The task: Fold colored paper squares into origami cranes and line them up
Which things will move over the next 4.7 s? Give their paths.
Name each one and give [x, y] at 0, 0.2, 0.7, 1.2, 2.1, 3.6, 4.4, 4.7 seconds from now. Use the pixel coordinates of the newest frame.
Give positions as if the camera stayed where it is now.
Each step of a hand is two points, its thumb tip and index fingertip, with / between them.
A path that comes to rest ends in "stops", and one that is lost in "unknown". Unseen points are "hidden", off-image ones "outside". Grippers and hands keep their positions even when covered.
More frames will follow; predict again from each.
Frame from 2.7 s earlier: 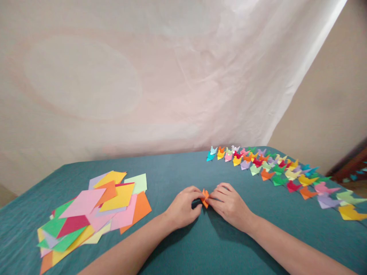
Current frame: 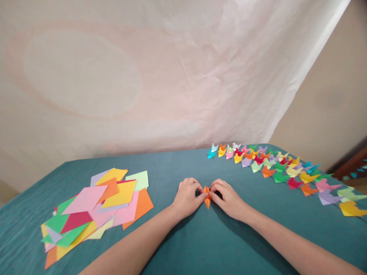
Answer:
left hand: [207, 195]/[203, 195] [206, 193]/[203, 194] [206, 194]/[203, 194] [208, 196]/[205, 193] [205, 204]/[210, 199] [205, 204]/[209, 196] [202, 203]/[204, 200] [203, 203]/[205, 200]
right hand: [211, 193]/[212, 197] [211, 194]/[212, 197] [210, 194]/[213, 197] [211, 195]/[212, 197] [217, 202]/[207, 199] [219, 197]/[209, 196] [215, 198]/[206, 196] [212, 200]/[204, 196]

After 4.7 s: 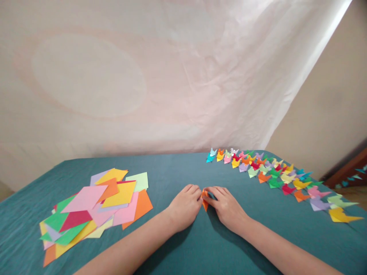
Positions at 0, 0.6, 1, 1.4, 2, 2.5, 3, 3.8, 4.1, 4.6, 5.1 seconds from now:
orange origami crane: [205, 200] [205, 200] [205, 200] [205, 199] [205, 199] [207, 199] [206, 199] [207, 199] [206, 199] [208, 193] [208, 194]
left hand: [202, 205]/[203, 202] [202, 205]/[203, 201] [202, 206]/[203, 201] [202, 205]/[203, 202] [202, 204]/[203, 204] [202, 204]/[205, 202] [199, 205]/[206, 201] [205, 202]/[205, 188] [206, 199]/[205, 199] [207, 196]/[209, 198] [208, 200]/[209, 202]
right hand: [210, 203]/[202, 198] [214, 201]/[203, 195] [213, 202]/[203, 198] [211, 204]/[206, 203] [212, 203]/[208, 204] [212, 198]/[212, 196] [211, 198]/[213, 198] [212, 199]/[208, 188] [211, 200]/[210, 186] [212, 196]/[211, 198] [211, 199]/[212, 204]

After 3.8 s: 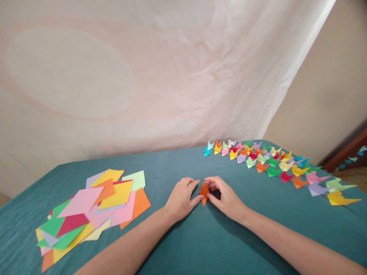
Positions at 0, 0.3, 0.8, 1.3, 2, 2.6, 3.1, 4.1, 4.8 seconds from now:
left hand: [203, 197]/[202, 183] [203, 194]/[203, 193] [204, 191]/[206, 193] [205, 194]/[206, 196] [204, 189]/[203, 189] [204, 195]/[207, 191] [199, 197]/[203, 197] [201, 195]/[200, 197] [200, 195]/[199, 190]
right hand: [210, 193]/[205, 182] [208, 194]/[206, 181] [209, 190]/[208, 193] [208, 193]/[210, 198] [205, 200]/[207, 197] [212, 193]/[209, 195] [210, 196]/[207, 200] [206, 194]/[207, 198] [207, 194]/[208, 196]

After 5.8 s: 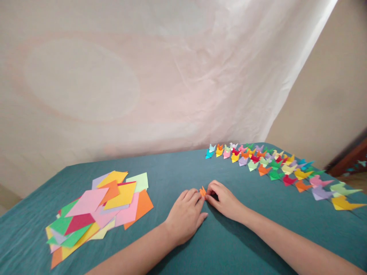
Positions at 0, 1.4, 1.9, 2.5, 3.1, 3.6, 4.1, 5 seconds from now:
left hand: [209, 216]/[207, 200] [203, 210]/[203, 203] [205, 213]/[204, 202] [203, 204]/[201, 190] [202, 197]/[204, 194] [201, 196]/[206, 198] [202, 200]/[204, 199] [201, 198]/[201, 200]

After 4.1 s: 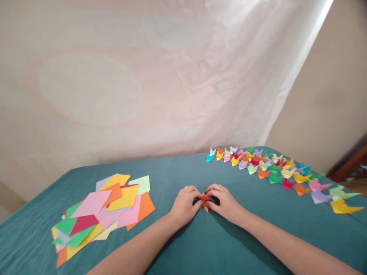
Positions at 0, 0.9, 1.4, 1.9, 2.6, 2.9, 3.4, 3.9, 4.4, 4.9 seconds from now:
right hand: [207, 202]/[205, 201] [207, 201]/[208, 203] [208, 199]/[207, 202] [207, 198]/[205, 200] [208, 196]/[207, 199] [209, 195]/[208, 198] [209, 195]/[208, 198] [207, 197]/[206, 198] stops

